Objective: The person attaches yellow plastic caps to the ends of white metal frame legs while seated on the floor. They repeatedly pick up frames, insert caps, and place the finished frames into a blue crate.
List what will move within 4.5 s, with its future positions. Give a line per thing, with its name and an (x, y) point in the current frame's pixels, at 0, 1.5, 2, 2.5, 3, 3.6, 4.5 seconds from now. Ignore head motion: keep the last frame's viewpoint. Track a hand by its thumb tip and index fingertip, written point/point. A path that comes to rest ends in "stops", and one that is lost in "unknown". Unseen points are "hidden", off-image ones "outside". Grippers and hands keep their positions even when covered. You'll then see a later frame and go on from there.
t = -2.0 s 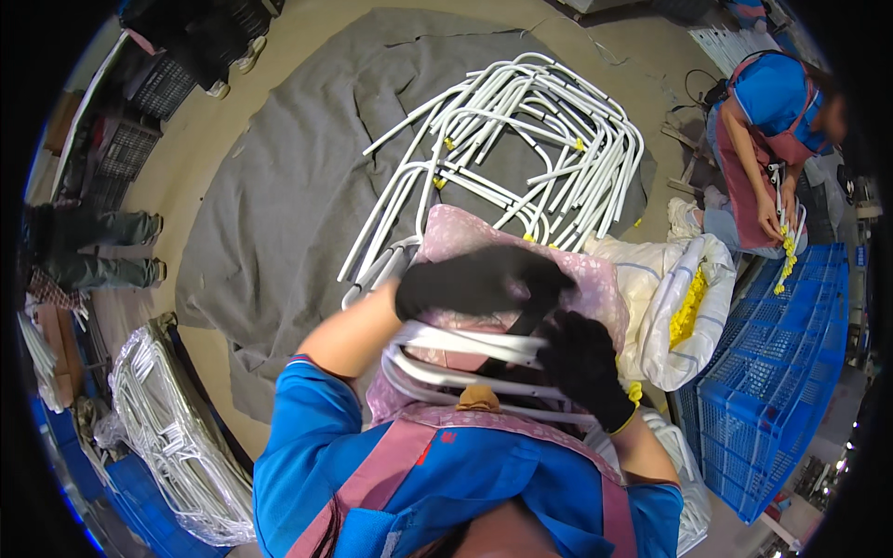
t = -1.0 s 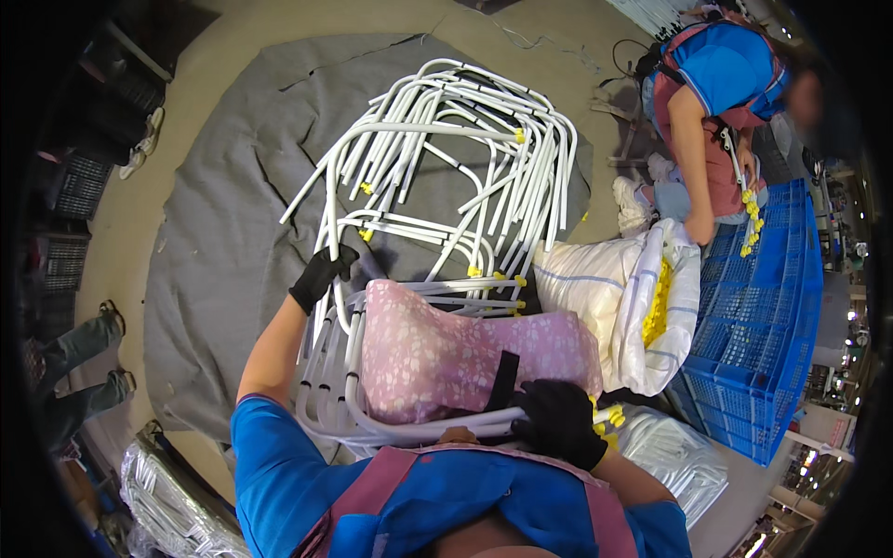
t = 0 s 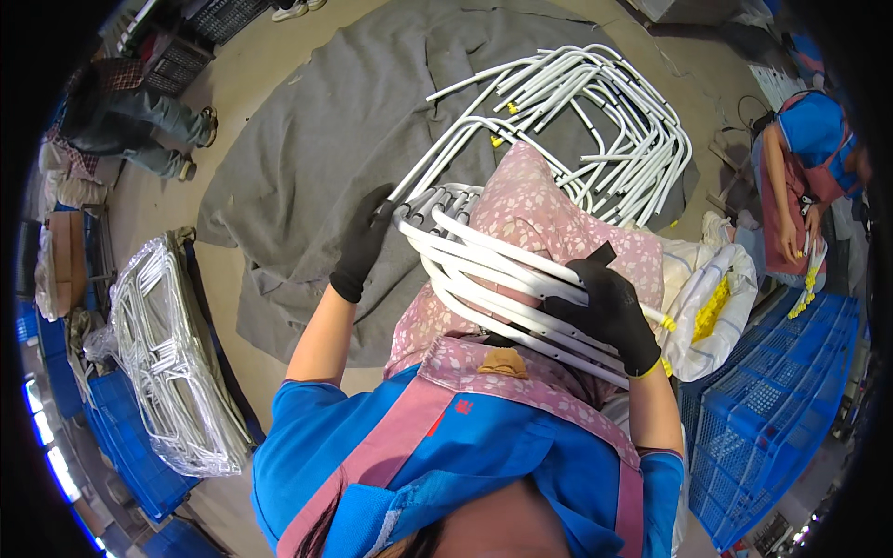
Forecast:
bundle of white U-shaped frames with yellow caps: (467, 272) (439, 248) (353, 234) (305, 247) (477, 47) (678, 187) hidden
left hand: (386, 208)/(390, 190) (362, 202)/(426, 189) (353, 192)/(362, 171) (282, 178)/(346, 148) (411, 93)/(462, 99) (580, 111)/(602, 128) unknown
right hand: (549, 309)/(569, 282) (518, 370)/(474, 304) (453, 377)/(420, 315) (447, 406)/(432, 355) (538, 418)/(539, 359) (539, 405)/(543, 373) (721, 525)/(777, 519)

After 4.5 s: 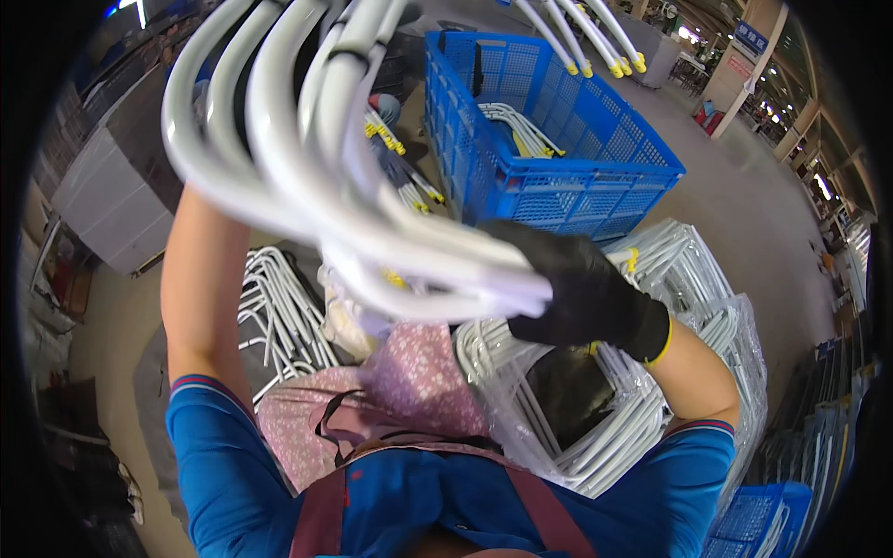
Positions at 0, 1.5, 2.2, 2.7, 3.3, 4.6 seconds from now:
bundle of white U-shaped frames with yellow caps: (300, 139) (510, 66) (528, 67) (507, 119) (514, 131) hidden
left hand: (252, 26)/(289, 20) outside (527, 45)/(533, 40) (402, 138)/(401, 129) (320, 359)/(316, 351) (290, 446)/(284, 436)
right hand: (507, 319)/(480, 223) (496, 137)/(506, 102) (507, 123)/(521, 100) (501, 121)/(510, 111) (493, 151)/(496, 146) (303, 433)/(300, 429)

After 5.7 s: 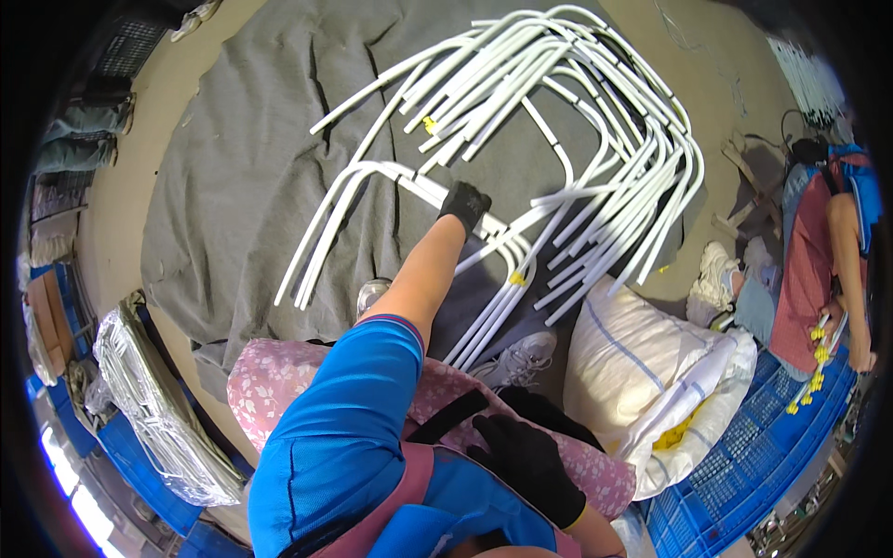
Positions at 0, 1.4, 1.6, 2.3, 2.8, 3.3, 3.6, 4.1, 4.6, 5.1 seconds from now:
bunch of three uncapped white U-shaped frames: (444, 199) (351, 268) (363, 269) (311, 368) (309, 471) (233, 266) (276, 257) (294, 266) (327, 258) (345, 233)
single uncapped white U-shaped frame: hidden hidden hidden hidden hidden hidden (651, 77) (651, 77) (651, 69) (637, 64)
left hand: (474, 207)/(479, 207) (428, 330)/(432, 315) (410, 336)/(321, 278) (236, 382)/(235, 322) (348, 541)/(394, 537) (304, 341)/(329, 299) (310, 303)/(332, 266) (334, 328)/(342, 275) (372, 340)/(380, 290) (392, 348)/(407, 298)
right hand: (469, 453)/(478, 421) (439, 393)/(435, 362) (446, 392)/(443, 355) (424, 472)/(485, 456) (430, 514)/(481, 547) (537, 322)/(568, 264) (640, 233)/(665, 240) (547, 253)/(569, 247) (632, 186)/(667, 180) (621, 165)/(646, 160)

